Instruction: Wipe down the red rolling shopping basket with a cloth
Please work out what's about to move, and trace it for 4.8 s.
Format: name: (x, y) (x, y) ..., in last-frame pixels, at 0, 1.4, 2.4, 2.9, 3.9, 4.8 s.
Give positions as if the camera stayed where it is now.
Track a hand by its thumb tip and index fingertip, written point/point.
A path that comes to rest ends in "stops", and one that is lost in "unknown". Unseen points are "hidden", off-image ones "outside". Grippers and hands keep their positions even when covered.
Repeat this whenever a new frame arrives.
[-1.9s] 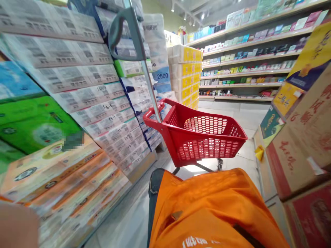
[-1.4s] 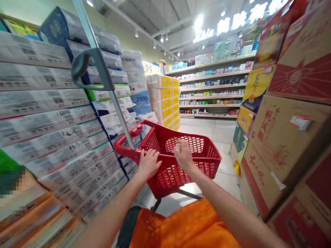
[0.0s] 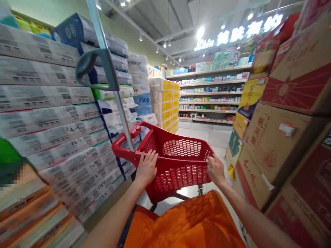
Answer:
red rolling shopping basket: (171, 158) (176, 157) (178, 152) stops
whitish wiping cloth: (209, 159) (169, 155) (163, 168) (165, 173) (157, 155) (162, 151)
left hand: (156, 166)/(159, 154) (152, 165)/(151, 151) (148, 161)/(148, 144) (162, 176)/(161, 167) (154, 166)/(156, 165) (150, 178)/(150, 167)
right hand: (207, 163)/(204, 157) (170, 159)/(167, 154) (167, 174)/(159, 170) (168, 172)/(163, 167) (161, 162)/(153, 154) (167, 165)/(158, 161)

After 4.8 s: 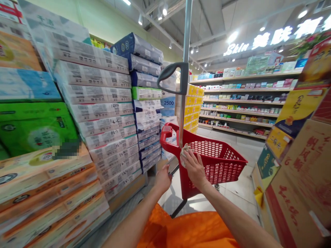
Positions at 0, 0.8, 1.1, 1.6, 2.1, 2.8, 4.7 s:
whitish wiping cloth: (185, 154) (176, 134) (179, 125) (206, 154) (202, 154) (225, 156) (207, 147)
left hand: (170, 177)/(171, 166) (166, 157)/(170, 143) (168, 157)/(171, 143) (173, 157)/(176, 145) (167, 149)/(167, 140) (205, 157)/(207, 147) (212, 148)/(211, 141)
right hand: (188, 168)/(180, 163) (181, 139)/(171, 134) (181, 136)/(173, 131) (205, 159)/(201, 153) (202, 161)/(197, 153) (226, 159)/(221, 151) (205, 151)/(207, 142)

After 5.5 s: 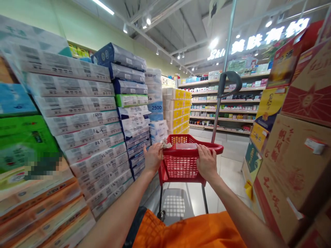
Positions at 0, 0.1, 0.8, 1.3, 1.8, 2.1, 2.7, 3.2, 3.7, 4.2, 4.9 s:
whitish wiping cloth: (166, 146) (173, 145) (163, 145) (168, 145) (172, 143) (195, 146) (189, 146) (163, 145) (157, 147) (156, 145) (184, 145)
left hand: (165, 147)/(166, 144) (169, 149)/(171, 145) (162, 148)/(163, 145) (165, 149)/(168, 143) (173, 146)/(174, 144) (198, 154)/(200, 150) (187, 153)/(189, 148) (162, 150)/(164, 145) (158, 149)/(158, 144) (157, 148)/(158, 143) (185, 151)/(186, 146)
right hand: (200, 157)/(196, 145) (198, 157)/(196, 145) (197, 158)/(193, 147) (202, 157)/(199, 147) (202, 158)/(199, 146) (202, 157)/(199, 144) (207, 157)/(203, 147) (206, 158)/(202, 147) stops

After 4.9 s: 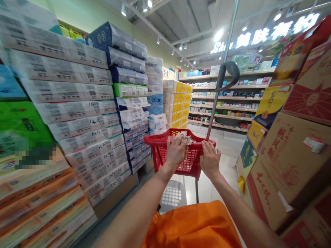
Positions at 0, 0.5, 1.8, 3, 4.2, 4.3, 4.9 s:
red rolling shopping basket: (178, 152) (179, 151) (181, 150) (184, 151) (189, 150) (189, 151) (191, 148)
whitish wiping cloth: (185, 139) (190, 141) (193, 140) (205, 141) (200, 139) (190, 141) (200, 142)
left hand: (185, 145)/(186, 140) (188, 145)/(189, 133) (178, 153)/(178, 140) (169, 155)/(169, 141) (175, 158)/(175, 143) (177, 159)/(177, 143) (189, 160)/(191, 145)
right hand: (204, 154)/(201, 142) (198, 149)/(198, 137) (196, 148)/(192, 141) (206, 144)/(204, 138) (198, 145)/(196, 138) (192, 147)/(189, 139) (202, 148)/(198, 142)

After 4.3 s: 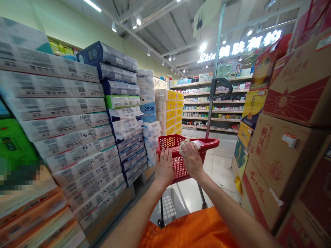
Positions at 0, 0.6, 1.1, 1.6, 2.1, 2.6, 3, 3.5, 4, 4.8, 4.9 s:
red rolling shopping basket: (184, 156) (185, 154) (185, 154) (186, 160) (185, 164) (185, 163) (183, 161) (177, 162) (174, 162) stops
whitish wiping cloth: (184, 147) (193, 147) (204, 150) (218, 151) (211, 153) (204, 153) (200, 151) (201, 148) (203, 146) (194, 155) (188, 165)
left hand: (172, 165)/(171, 150) (184, 165)/(185, 151) (198, 168)/(201, 151) (193, 165)/(196, 151) (168, 172)/(170, 159) (170, 173)/(173, 160) (165, 173)/(168, 159) (159, 179)/(162, 164) (155, 181)/(159, 165) (164, 180)/(166, 167) (171, 179)/(171, 168)
right hand: (186, 153)/(183, 145) (195, 153)/(191, 147) (208, 156)/(202, 150) (221, 154)/(215, 149) (214, 159)/(208, 152) (207, 158)/(202, 152) (203, 154)/(198, 149) (199, 153)/(197, 147) (202, 150)/(199, 146) (195, 161)/(191, 158) (190, 166)/(187, 162)

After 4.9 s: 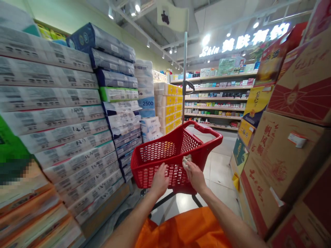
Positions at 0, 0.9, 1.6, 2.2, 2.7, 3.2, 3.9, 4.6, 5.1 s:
whitish wiping cloth: (186, 162) (164, 175) (150, 168) (160, 177) (175, 172) (190, 170) (207, 146) (182, 152) (194, 148)
left hand: (168, 176)/(169, 165) (135, 187)/(137, 174) (133, 193)/(134, 178) (163, 178)/(165, 179) (159, 186)/(161, 176) (169, 183)/(171, 170) (172, 177)/(173, 164) (155, 176)/(156, 162) (153, 181)/(154, 163)
right hand: (189, 163)/(185, 159) (163, 180)/(157, 178) (151, 178)/(145, 174) (162, 183)/(159, 174) (173, 176)/(170, 173) (190, 171)/(185, 169) (207, 153)/(204, 147) (188, 155)/(181, 151) (197, 155)/(189, 148)

